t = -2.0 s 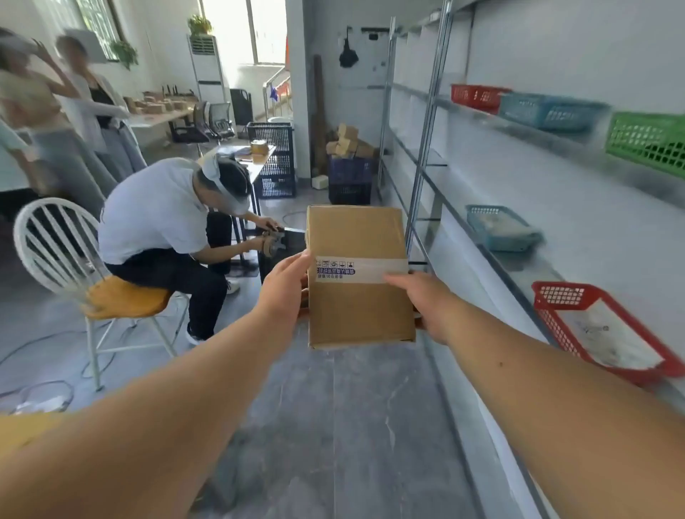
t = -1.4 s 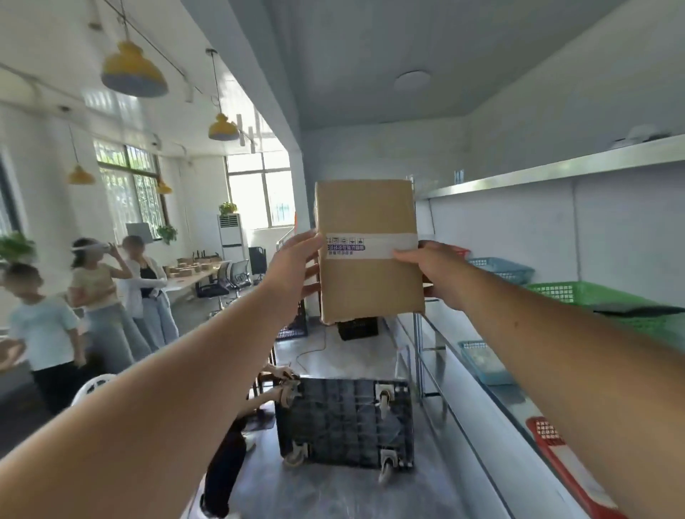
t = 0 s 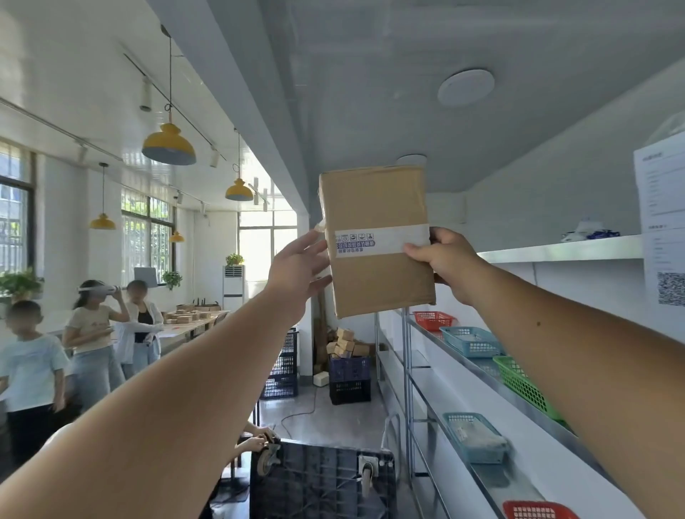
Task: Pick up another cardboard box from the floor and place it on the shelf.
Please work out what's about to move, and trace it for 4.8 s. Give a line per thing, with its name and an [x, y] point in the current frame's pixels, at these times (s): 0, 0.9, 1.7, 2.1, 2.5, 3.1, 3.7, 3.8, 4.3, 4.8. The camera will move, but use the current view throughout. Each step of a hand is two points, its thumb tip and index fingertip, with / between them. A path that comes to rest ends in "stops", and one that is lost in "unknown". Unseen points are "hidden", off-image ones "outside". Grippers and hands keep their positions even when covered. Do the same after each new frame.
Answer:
cardboard box with shipping label and handwritten note: [377, 241] [333, 260] [315, 265] [311, 295] [302, 303] [302, 288] [300, 273] [300, 271] [290, 267] [291, 264]
left hand: [325, 261]/[321, 237] [283, 264]/[297, 255] [238, 242]/[268, 256] [240, 250]/[274, 274] [243, 249]/[273, 269] [249, 286]/[260, 261] [255, 273]/[262, 250] [256, 266]/[258, 247] [243, 223]/[231, 211] [217, 242]/[228, 247]
right hand: [400, 247]/[404, 236] [398, 229]/[373, 261] [375, 234]/[350, 256] [365, 239]/[345, 266] [349, 266]/[346, 270] [340, 287]/[336, 268] [310, 308]/[343, 258] [306, 309]/[342, 264] [302, 308]/[341, 288] [330, 285]/[338, 284]

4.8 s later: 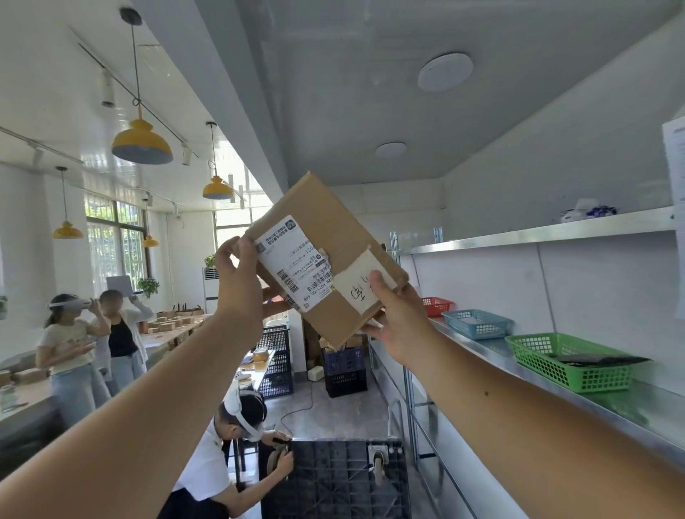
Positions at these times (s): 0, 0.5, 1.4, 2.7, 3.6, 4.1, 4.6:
cardboard box with shipping label and handwritten note: [323, 260] [331, 261] [333, 267] [343, 280] [350, 277] [341, 281] [345, 295]
left hand: [244, 242]/[252, 247] [244, 270]/[263, 272] [258, 313]/[292, 294] [273, 318]/[289, 318] [294, 270]/[308, 282] [293, 286]/[306, 278] [295, 295]/[309, 284]
right hand: [367, 279]/[371, 278] [364, 278]/[369, 281] [359, 286]/[352, 282] [349, 283]/[356, 276] [391, 261]/[365, 273] [379, 270]/[365, 267] [384, 287]/[373, 278]

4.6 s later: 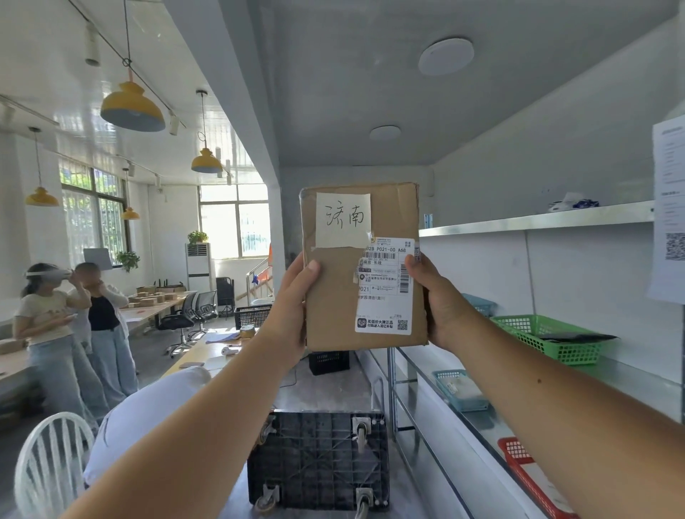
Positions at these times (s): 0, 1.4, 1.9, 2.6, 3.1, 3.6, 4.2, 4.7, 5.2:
cardboard box with shipping label and handwritten note: [363, 266] outside hidden hidden hidden hidden hidden hidden hidden
left hand: [320, 264]/[328, 256] outside unknown
right hand: [401, 259]/[387, 253] outside unknown

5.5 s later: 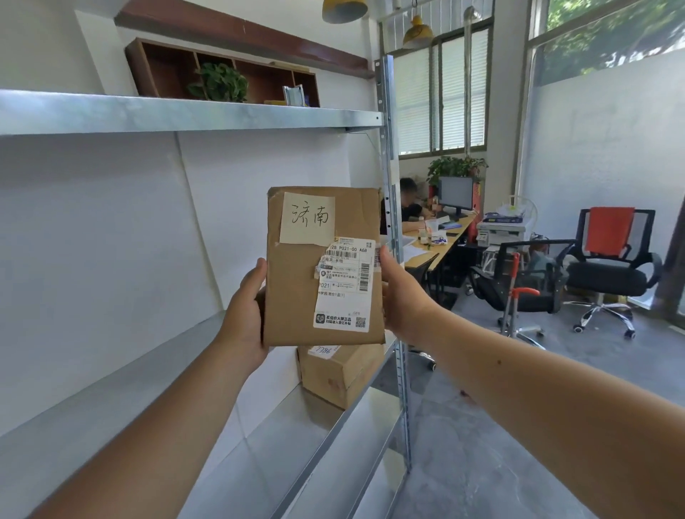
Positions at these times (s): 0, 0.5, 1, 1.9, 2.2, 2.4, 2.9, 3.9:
cardboard box with shipping label and handwritten note: [325, 266] [321, 259] [337, 237] [351, 246] [350, 253] [348, 254] [336, 249] [332, 245]
left hand: [261, 262]/[289, 264] [271, 253]/[294, 258] [299, 225]/[312, 230] [326, 213]/[319, 213] [332, 221]/[322, 219] [346, 224]/[329, 228] [348, 235]/[320, 224] [340, 229]/[318, 226]
right hand: [374, 245]/[349, 267] [365, 245]/[344, 266] [376, 222]/[358, 243] [371, 229]/[382, 255] [360, 238]/[376, 257] [352, 247]/[364, 258] [344, 258]/[346, 261] [343, 280]/[340, 268]

